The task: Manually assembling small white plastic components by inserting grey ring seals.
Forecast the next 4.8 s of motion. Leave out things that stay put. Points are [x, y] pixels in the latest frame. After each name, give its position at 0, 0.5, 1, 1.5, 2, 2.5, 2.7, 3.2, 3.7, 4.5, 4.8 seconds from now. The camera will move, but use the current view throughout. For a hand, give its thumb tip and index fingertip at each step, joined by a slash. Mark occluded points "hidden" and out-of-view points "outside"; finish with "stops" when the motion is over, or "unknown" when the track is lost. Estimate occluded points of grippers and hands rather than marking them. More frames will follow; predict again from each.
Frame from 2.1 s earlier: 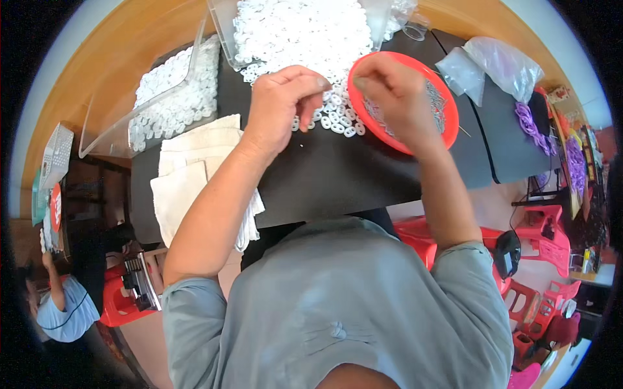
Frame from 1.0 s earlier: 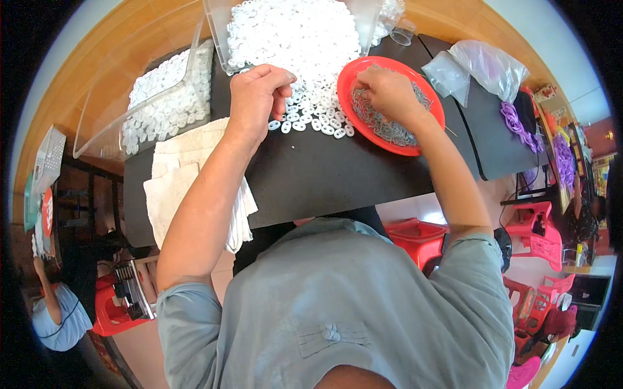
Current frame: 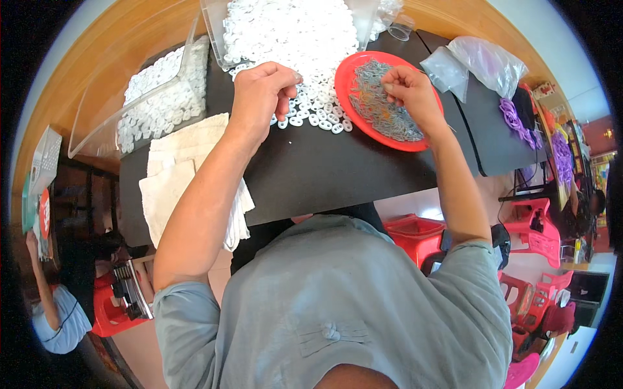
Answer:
small grey metal pin: [301, 79] [301, 80] [316, 92] [319, 79] [299, 67] [316, 63] [310, 73] [307, 78] [307, 77] [309, 74] [305, 78]
left hand: [294, 77]/[297, 84] [297, 77]/[299, 84] [313, 90]/[311, 98] [311, 77]/[317, 91] [291, 66]/[296, 82] [275, 104]/[271, 100] [275, 115]/[273, 110] [276, 110]/[271, 106] [281, 110]/[273, 106] [287, 77]/[292, 87] [295, 80]/[296, 96]
right hand: [385, 86]/[383, 84] [376, 100]/[375, 94] [381, 89]/[380, 90] [326, 76]/[324, 77] [308, 70]/[306, 68] [320, 67]/[318, 64] [312, 75]/[312, 72] stops

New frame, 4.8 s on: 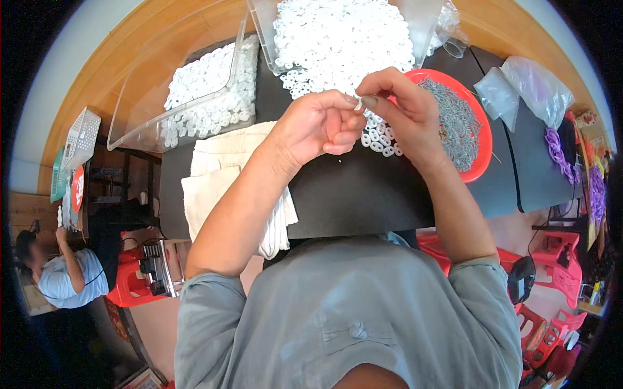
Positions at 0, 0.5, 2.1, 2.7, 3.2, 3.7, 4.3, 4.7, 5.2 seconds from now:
white oval plastic piece: [357, 103] [373, 103] [351, 95] [353, 92] [353, 94] [348, 83] hidden hidden hidden
white oval plastic piece: hidden hidden hidden hidden hidden [335, 140] [321, 147] [326, 146] [322, 121]
small grey metal pin: [361, 98] [378, 82] [354, 92] [356, 91] [357, 94] hidden hidden hidden hidden
left hand: [351, 99]/[351, 116] [363, 97]/[367, 102] [350, 93]/[351, 98] [347, 89]/[348, 94] [355, 96]/[352, 101] [342, 85]/[340, 90] [316, 64]/[317, 69] [313, 65]/[315, 69] [330, 75]/[336, 78]
right hand: [369, 100]/[367, 95] [379, 85]/[380, 77] [358, 95]/[358, 95] [365, 93]/[365, 87] [367, 97]/[368, 92] [360, 94]/[359, 87] [332, 144]/[320, 139] [338, 142]/[331, 137] [327, 128]/[326, 115]

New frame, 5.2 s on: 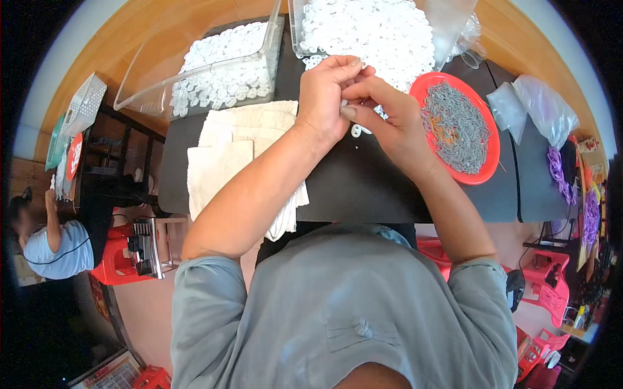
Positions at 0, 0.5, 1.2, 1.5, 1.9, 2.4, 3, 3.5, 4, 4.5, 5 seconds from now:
white oval plastic piece: hidden hidden [379, 79] [378, 78] [378, 77] [379, 80] [391, 82] [392, 98] stops
white oval plastic piece: [345, 104] [367, 93] [397, 79] [393, 77] [391, 78] [386, 77] [396, 76] [398, 92] [393, 92] stops
left hand: [357, 62]/[362, 66] [358, 67]/[364, 69] [372, 76]/[375, 80] [373, 76]/[375, 81] [374, 77]/[374, 82] [376, 77]/[377, 82] [393, 85]/[393, 70] [403, 105]/[402, 85] [393, 102]/[393, 83] [398, 107]/[399, 80] [396, 109]/[398, 82]
right hand: [349, 112]/[349, 99] [349, 116]/[348, 104] [406, 79]/[398, 63] [400, 78]/[394, 65] [399, 80]/[393, 67] [394, 80]/[387, 71] [406, 76]/[398, 83] [407, 87]/[399, 101] [402, 87]/[395, 97] [402, 84]/[394, 97] unknown

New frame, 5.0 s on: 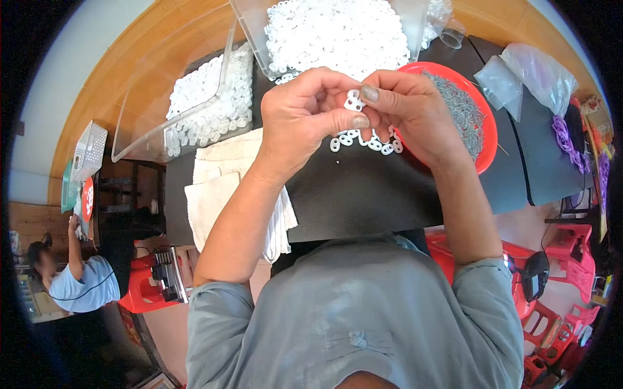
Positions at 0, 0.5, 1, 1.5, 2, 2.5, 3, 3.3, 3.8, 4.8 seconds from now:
white oval plastic piece: [354, 95] [350, 107] [345, 108] [349, 94] [344, 102] hidden hidden hidden hidden hidden
small grey metal pin: hidden hidden hidden hidden hidden hidden hidden hidden [397, 98] [356, 107]
left hand: [362, 118]/[357, 89] [368, 127]/[355, 99] [359, 120]/[346, 103] [359, 110]/[350, 87] [360, 112]/[350, 93] [315, 72]/[313, 76] [326, 121]/[323, 111] [327, 119]/[320, 116] [343, 111]/[342, 112] [348, 109]/[348, 113]

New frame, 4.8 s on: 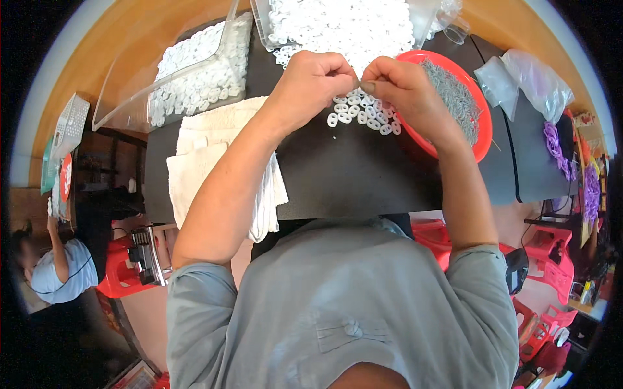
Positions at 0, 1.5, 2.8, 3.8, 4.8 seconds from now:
small grey metal pin: [360, 84] [350, 74] [366, 70] stops
left hand: [352, 84]/[351, 89] [346, 69]/[349, 79] [325, 101]/[319, 94] [352, 73]/[354, 81] unknown
right hand: [367, 86]/[371, 90] [410, 78]/[413, 74] [371, 73]/[367, 71] [367, 68]/[363, 69] [365, 69]/[364, 71]

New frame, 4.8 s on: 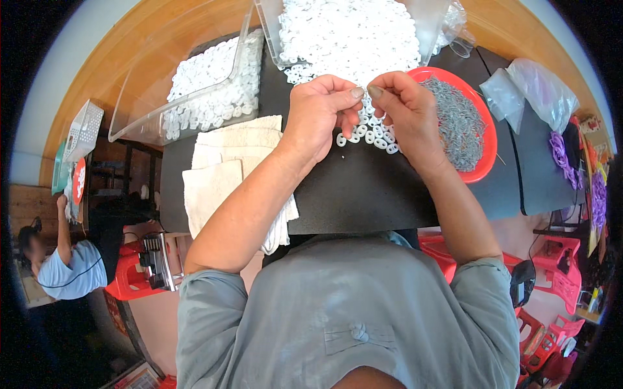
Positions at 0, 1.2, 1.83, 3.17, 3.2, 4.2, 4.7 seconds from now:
white oval plastic piece: hidden [362, 95] [349, 78] [356, 79] [356, 80] [345, 75] [339, 71]
white oval plastic piece: hidden hidden hidden [379, 78] [379, 78] [329, 113] [328, 115]
right hand: [371, 90]/[371, 92] [371, 97]/[374, 92] [370, 86]/[367, 80] [382, 80]/[377, 83] [382, 79]/[377, 82] [336, 117]/[328, 105] [336, 117]/[331, 108]

